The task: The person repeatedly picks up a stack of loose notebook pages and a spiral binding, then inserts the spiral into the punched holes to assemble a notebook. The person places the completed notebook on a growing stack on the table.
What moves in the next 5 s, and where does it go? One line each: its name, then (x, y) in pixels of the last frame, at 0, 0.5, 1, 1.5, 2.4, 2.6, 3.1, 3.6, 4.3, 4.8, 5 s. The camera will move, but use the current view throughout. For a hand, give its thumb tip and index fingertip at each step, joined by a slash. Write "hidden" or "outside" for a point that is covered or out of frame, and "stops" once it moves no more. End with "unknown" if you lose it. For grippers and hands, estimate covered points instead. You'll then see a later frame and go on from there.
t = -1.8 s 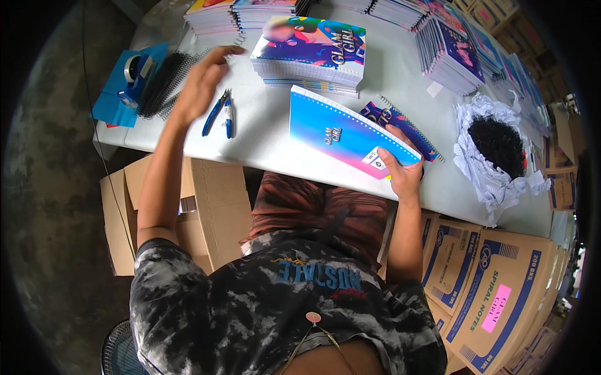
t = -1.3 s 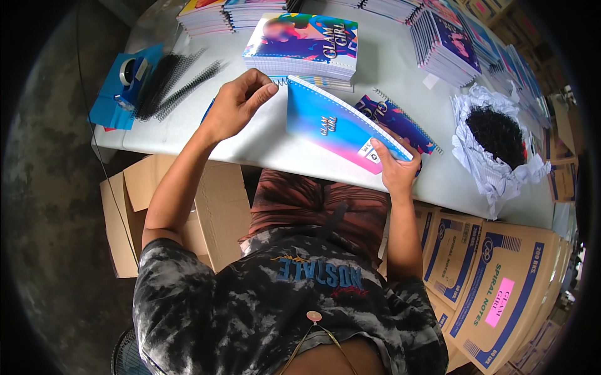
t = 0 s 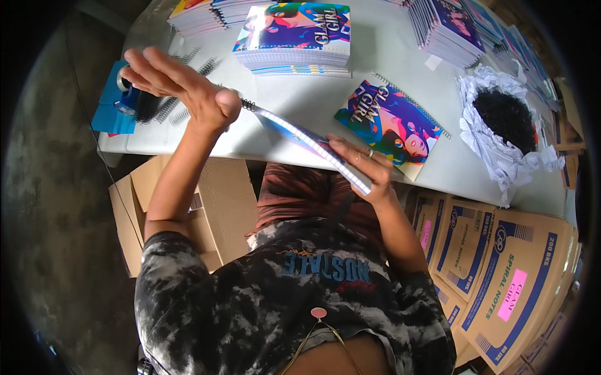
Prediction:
Glam Girl notebook: (312, 145) (312, 145) (311, 131) (316, 140) (360, 161) (355, 158) (411, 89) (396, 118) (402, 103) stops
Glam Girl notebook: (294, 28) (294, 28) (294, 28) (294, 28) (294, 28) (294, 28) (294, 28) (294, 28) (306, 34) (335, 136) (339, 110)
black spiral coil: (235, 99) (236, 104) (253, 95) (257, 99) (357, 114) (368, 120) (384, 137) (380, 137) (385, 131) stops
left hand: (292, 157)/(258, 103) (292, 186)/(286, 138) (305, 202)/(316, 150) (323, 193)/(317, 129) (316, 119)/(322, 99) (347, 113)/(352, 103) (354, 71)/(321, 45) (354, 128)/(345, 92) (291, 62)/(303, 44) (293, 126)/(311, 96) (278, 111)/(254, 68)
right hand: (337, 162)/(335, 142) (330, 162)/(329, 139) (333, 150)/(330, 128) (316, 152)/(311, 126) (369, 141)/(371, 93) (364, 127)/(366, 122) (442, 145)/(460, 139) (403, 166)/(430, 155) (360, 138)/(390, 99) (361, 150)/(366, 126) (371, 135)/(374, 124)

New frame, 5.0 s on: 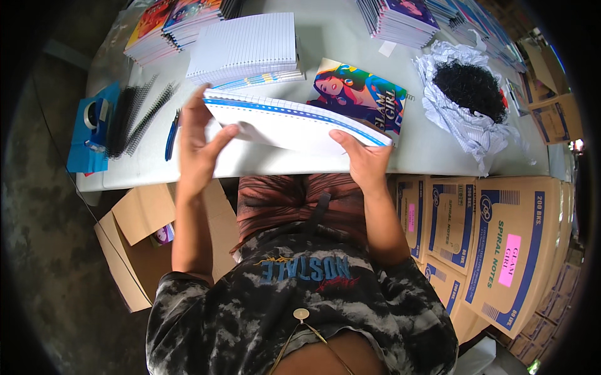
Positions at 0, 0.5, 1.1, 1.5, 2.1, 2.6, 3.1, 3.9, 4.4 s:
Glam Girl notebook: (296, 114) (315, 118) (301, 132) (306, 118) (303, 119) (304, 124) (279, 151) (276, 145) (274, 156)
Glam Girl cover sheet: (286, 131) (270, 81) (254, 36) stops
black spiral coil: hidden hidden hidden (139, 95) (201, 102) (206, 98) (197, 114) (210, 115) (205, 113)
left hand: (237, 125)/(209, 87) (132, 61)/(135, 55) (160, 107)/(154, 104) (143, 93)/(142, 93) (228, 90)/(227, 110) (250, 95)/(236, 43) (269, 184)/(229, 135) (277, 203)/(263, 149) (287, 188)/(267, 142)
right hand: (332, 133)/(333, 122) (349, 125)/(352, 118) (341, 136)/(341, 128) (342, 128)/(343, 113) (340, 132)/(337, 115) (338, 140)/(331, 122) (313, 159)/(307, 142) (303, 159)/(298, 140) (289, 160)/(279, 140)

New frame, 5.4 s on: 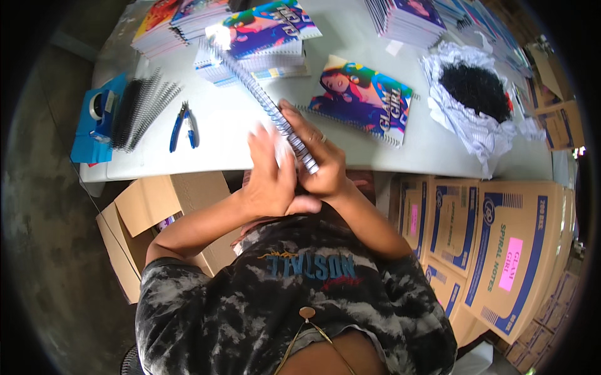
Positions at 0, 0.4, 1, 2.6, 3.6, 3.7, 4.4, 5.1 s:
Glam Girl notebook: (270, 112) (328, 158) (360, 93) stops
Glam Girl notebook: (254, 56) (254, 56) (254, 56) (302, 114) (303, 111) (303, 111) (280, 148) (273, 150)
black spiral coil: (263, 98) (337, 107) (374, 71) stops
black spiral coil: hidden hidden hidden (162, 83) (198, 91) (198, 91) (193, 113) (194, 121)
left hand: (316, 209)/(287, 148) (315, 98)/(322, 92) (267, 59)/(264, 30) (164, 77)/(172, 79) (234, 87)/(234, 67) (235, 86)/(234, 67) (256, 161)/(214, 109) (271, 169)/(235, 116)
right hand: (279, 165)/(285, 114) (348, 112)/(348, 113) (346, 110)/(362, 85) (336, 126)/(334, 112) (334, 125)/(329, 109) (333, 125)/(328, 109) (306, 154)/(300, 136) (296, 157)/(290, 135)

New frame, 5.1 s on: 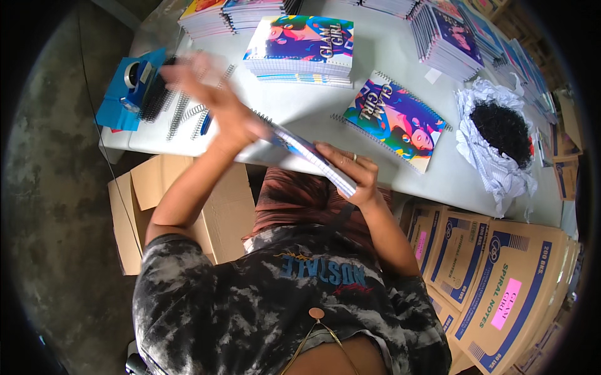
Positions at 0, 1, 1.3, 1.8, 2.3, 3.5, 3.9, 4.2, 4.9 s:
Glam Girl notebook: (306, 153) (274, 175) (325, 129) (327, 140) (325, 135) (374, 180) (364, 164) (394, 165) (408, 117)
black spiral coil: (235, 109) (253, 124) (284, 81) (272, 100) (260, 107) (352, 112) (361, 127) (389, 128) (385, 139)
left hand: (301, 171)/(277, 112) (328, 49)/(325, 14) (318, 26)/(300, 27) (313, 130)/(284, 56) (311, 196)/(315, 149) (327, 103)/(330, 97) (327, 116)/(333, 106) (354, 104)/(350, 78) (357, 130)/(355, 102)
right hand: (327, 164)/(327, 141) (283, 180)/(272, 165) (341, 140)/(340, 128) (336, 143)/(331, 123) (327, 154)/(320, 127) (352, 125)/(355, 112) (343, 131)/(358, 122) (378, 125)/(404, 103) (404, 160)/(430, 147)

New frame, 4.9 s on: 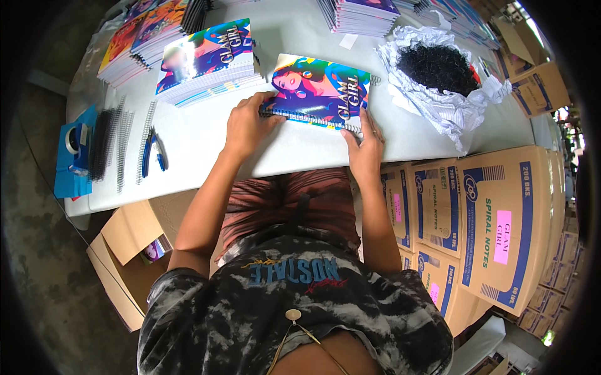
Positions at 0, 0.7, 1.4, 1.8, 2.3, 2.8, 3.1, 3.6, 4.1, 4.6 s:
Glam Girl notebook: (317, 91) (318, 95) (324, 87) (301, 78) stops
Glam Girl notebook: (206, 55) (206, 55) (206, 55) (206, 55) (210, 55) (244, 113) (251, 137) (253, 116) (251, 118) (251, 122)
black spiral coil: (146, 140) (146, 140) (146, 140) (146, 140) (146, 140) (146, 140) (146, 140) (133, 115) (149, 126) (152, 120)
left hand: (283, 121)/(273, 96) (274, 123)/(268, 106) (287, 121)/(275, 106) (230, 84)/(222, 59) (202, 67)/(204, 61) (184, 122)/(163, 88) (222, 154)/(222, 142) (139, 108)/(143, 107) (171, 104)/(178, 126) (182, 115)/(184, 90)
right hand: (342, 134)/(364, 112) (344, 136)/(361, 119) (348, 131)/(364, 122) (352, 127)/(374, 118) (288, 106)/(289, 90) (288, 104)/(288, 92) (285, 130)/(287, 109) (286, 115)/(283, 97) (288, 118)/(280, 101) (286, 124)/(278, 109)

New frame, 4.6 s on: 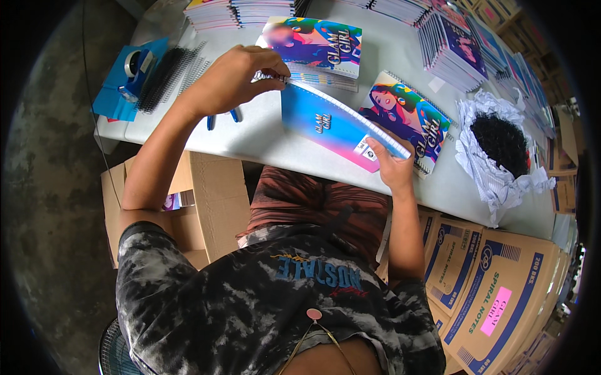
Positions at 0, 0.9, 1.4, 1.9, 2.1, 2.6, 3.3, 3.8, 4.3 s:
Glam Girl notebook: (338, 125) (322, 152) (324, 151) (317, 158) (323, 155) (313, 123) (364, 174) (400, 152) (408, 121)
black spiral coil: (249, 79) (250, 95) (257, 97) (278, 112) (287, 112) (305, 107) (387, 124) (430, 144) (429, 100)
left hand: (277, 88)/(287, 65) (298, 168)/(288, 114) (300, 183)/(296, 121) (312, 182)/(290, 111) (314, 180)/(295, 103) (324, 214)/(339, 153) (351, 108)/(354, 107) (380, 125)/(383, 110) (379, 97)/(368, 95)
right hand: (369, 140)/(367, 124) (341, 163)/(342, 142) (344, 163)/(336, 144) (329, 166)/(327, 143) (327, 163)/(327, 139) (328, 158)/(328, 125) (374, 131)/(374, 118) (409, 137)/(425, 129) (427, 148)/(430, 149)

